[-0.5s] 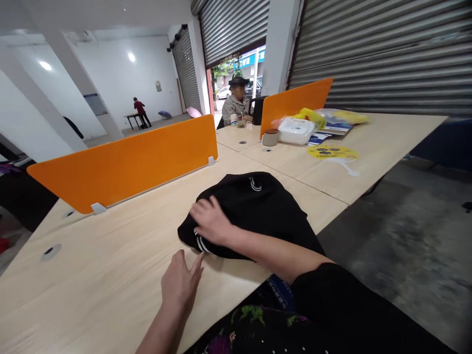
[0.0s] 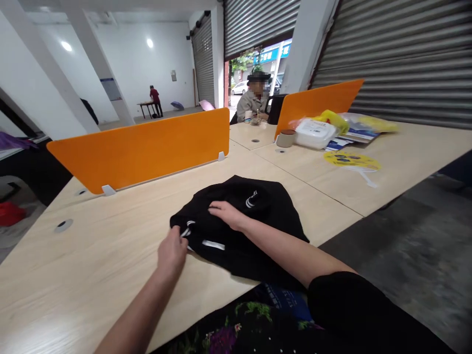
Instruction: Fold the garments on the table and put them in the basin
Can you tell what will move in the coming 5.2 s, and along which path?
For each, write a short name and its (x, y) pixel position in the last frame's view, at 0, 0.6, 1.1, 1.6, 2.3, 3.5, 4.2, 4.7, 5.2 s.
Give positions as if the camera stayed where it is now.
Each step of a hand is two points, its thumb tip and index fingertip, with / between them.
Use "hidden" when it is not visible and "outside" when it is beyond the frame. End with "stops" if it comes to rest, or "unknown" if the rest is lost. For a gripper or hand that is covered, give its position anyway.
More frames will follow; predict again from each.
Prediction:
black jacket with white-striped collar and cuffs: (240, 233) (180, 244) (174, 254) (179, 269) (206, 238) (195, 259) (197, 259) (186, 260) (183, 252)
left hand: (179, 237)/(180, 232) (140, 248)/(134, 241) (191, 340)/(195, 328) (157, 255)/(153, 244) (174, 281)/(172, 279) (118, 282)/(120, 274) (140, 255)/(131, 236) (91, 282)/(103, 259) (109, 214)/(109, 215)
right hand: (209, 205)/(208, 207) (249, 203)/(252, 202) (214, 278)/(213, 287) (183, 234)/(160, 224) (230, 182)/(227, 190) (211, 224)/(205, 217) (242, 193)/(243, 188) (237, 213)/(238, 211) (210, 177)/(210, 176)

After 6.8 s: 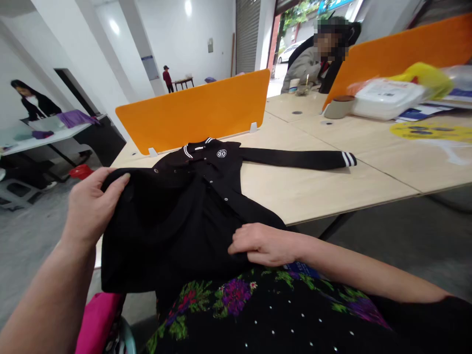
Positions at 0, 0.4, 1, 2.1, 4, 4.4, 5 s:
left hand: (126, 175)/(127, 174) (213, 257)/(216, 251) (169, 223)/(163, 215) (171, 225)/(170, 222) (131, 267)/(129, 272) (196, 262)/(198, 266) (203, 265)/(208, 257)
right hand: (243, 251)/(227, 256) (246, 259)/(235, 265) (276, 197)/(276, 206) (252, 212)/(255, 212) (216, 194)/(215, 192) (232, 241)/(229, 242) (226, 259)/(222, 260)

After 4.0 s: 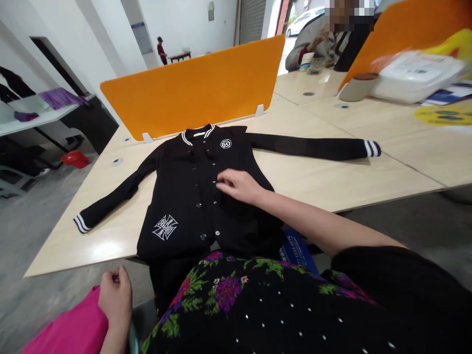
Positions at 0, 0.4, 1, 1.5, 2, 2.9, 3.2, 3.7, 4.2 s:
left hand: (127, 263)/(126, 268) (196, 258)/(198, 261) (203, 260)/(208, 251) (182, 207)/(182, 213) (186, 185)/(187, 189) (193, 191)/(192, 178) (171, 170)/(169, 161) (167, 167)/(165, 161) (192, 172)/(187, 164)
right hand: (217, 187)/(217, 184) (234, 237)/(231, 238) (228, 255)/(223, 255) (252, 236)/(236, 234) (190, 145)/(194, 147) (203, 145)/(203, 143) (200, 149)/(198, 146) (199, 141)/(201, 138) (200, 144)/(202, 142)

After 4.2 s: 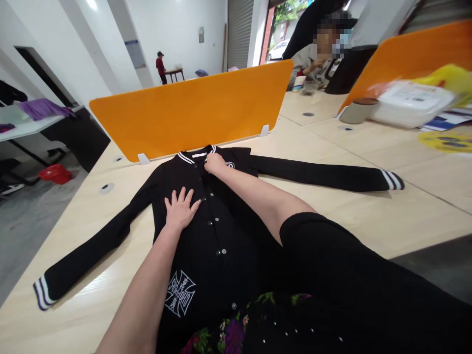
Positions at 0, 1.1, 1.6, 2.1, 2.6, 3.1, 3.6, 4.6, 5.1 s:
left hand: (198, 201)/(191, 189) (216, 206)/(212, 193) (229, 170)/(224, 159) (233, 178)/(225, 166) (196, 227)/(193, 213) (61, 285)/(55, 273) (4, 263)/outside (168, 191)/(165, 184) (142, 198)/(148, 190)
right hand: (204, 166)/(206, 163) (238, 172)/(231, 169) (350, 172)/(353, 172) (366, 144)/(357, 146) (199, 143)/(196, 137) (210, 184)/(208, 175) (209, 183)/(208, 174) (218, 169)/(219, 166) (233, 164)/(234, 166)

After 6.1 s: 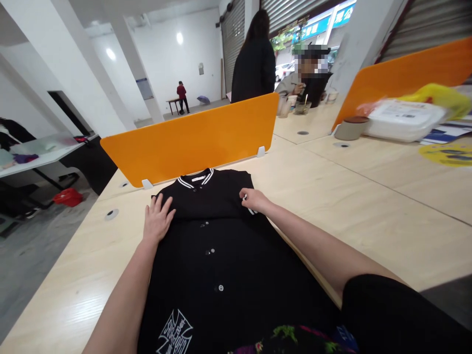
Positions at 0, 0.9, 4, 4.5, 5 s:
black jacket with white-striped collar and cuffs: (216, 256) (218, 255) (224, 271) outside (214, 243)
left hand: (172, 212)/(171, 202) (173, 215)/(173, 206) outside outside (96, 235)/(108, 224)
right hand: (245, 200)/(240, 196) (229, 202)/(219, 195) unknown

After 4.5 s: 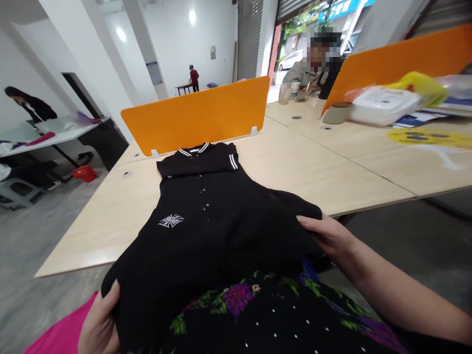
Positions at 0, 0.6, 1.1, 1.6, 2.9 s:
black jacket with white-striped collar and cuffs: (208, 214) (200, 178) (204, 176) (205, 207) (172, 224)
left hand: (115, 280)/(116, 259) (126, 164)/(132, 160) (165, 182)/(158, 181) (158, 207)/(151, 202) (143, 243)/(142, 239)
right hand: (295, 221)/(277, 213) (244, 128)/(230, 136) (233, 154)/(238, 151) (244, 188)/(244, 186) (183, 197)/(181, 191)

